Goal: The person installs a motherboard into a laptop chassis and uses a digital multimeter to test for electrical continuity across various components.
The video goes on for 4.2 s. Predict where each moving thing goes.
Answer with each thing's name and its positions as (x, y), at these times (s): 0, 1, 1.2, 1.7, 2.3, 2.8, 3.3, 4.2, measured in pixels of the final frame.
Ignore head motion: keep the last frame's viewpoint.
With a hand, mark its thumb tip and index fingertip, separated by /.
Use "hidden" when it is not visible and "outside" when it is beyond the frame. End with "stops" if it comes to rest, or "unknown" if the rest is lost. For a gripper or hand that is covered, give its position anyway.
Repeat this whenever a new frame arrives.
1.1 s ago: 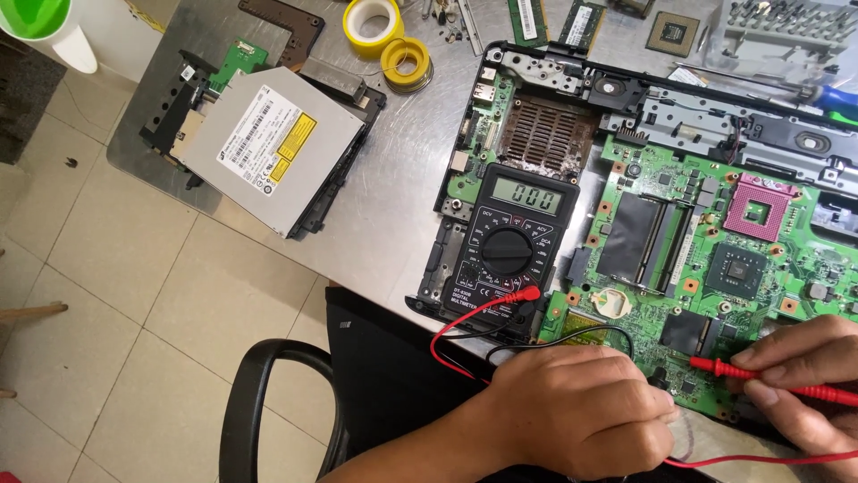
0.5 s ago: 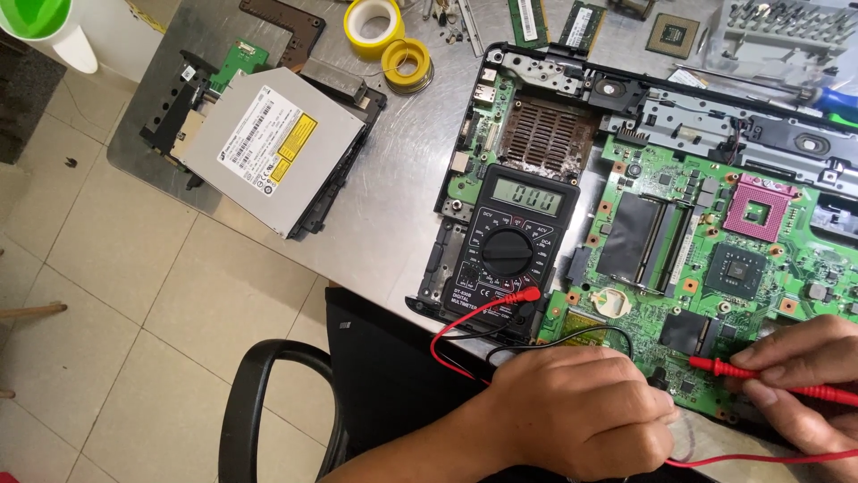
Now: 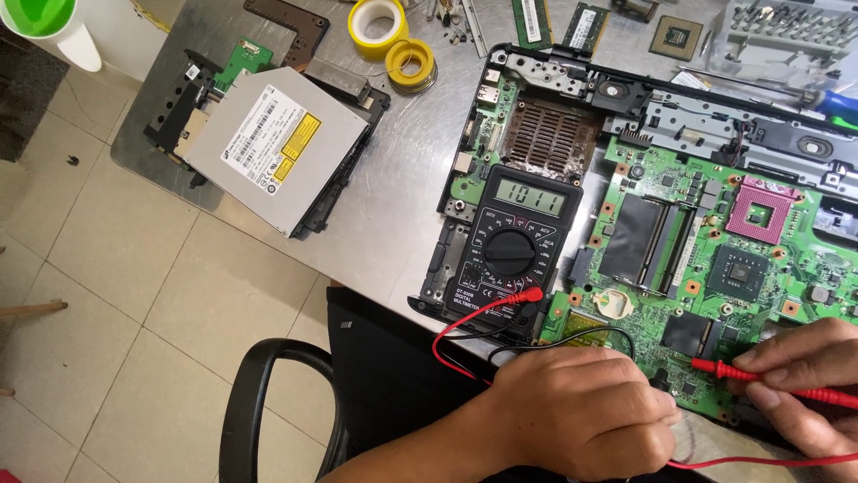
red multimeter probe: (772, 382) (773, 382) (773, 383) (790, 393) outside outside outside outside
black multimeter probe: (658, 382) (659, 383) (659, 383) (640, 411) (615, 448) (844, 318) (822, 196) (775, 239)
left hand: (660, 423)/(655, 444) (659, 423)/(656, 441) (661, 424)/(657, 443) (672, 434)/(662, 439) (667, 424)/(653, 423) outside/(854, 291) (842, 211)/(828, 169) (794, 256)/(783, 232)
right hand: (761, 389)/(766, 381) (759, 388)/(769, 382) (759, 386)/(766, 382) (761, 394)/(776, 395) outside outside outside outside

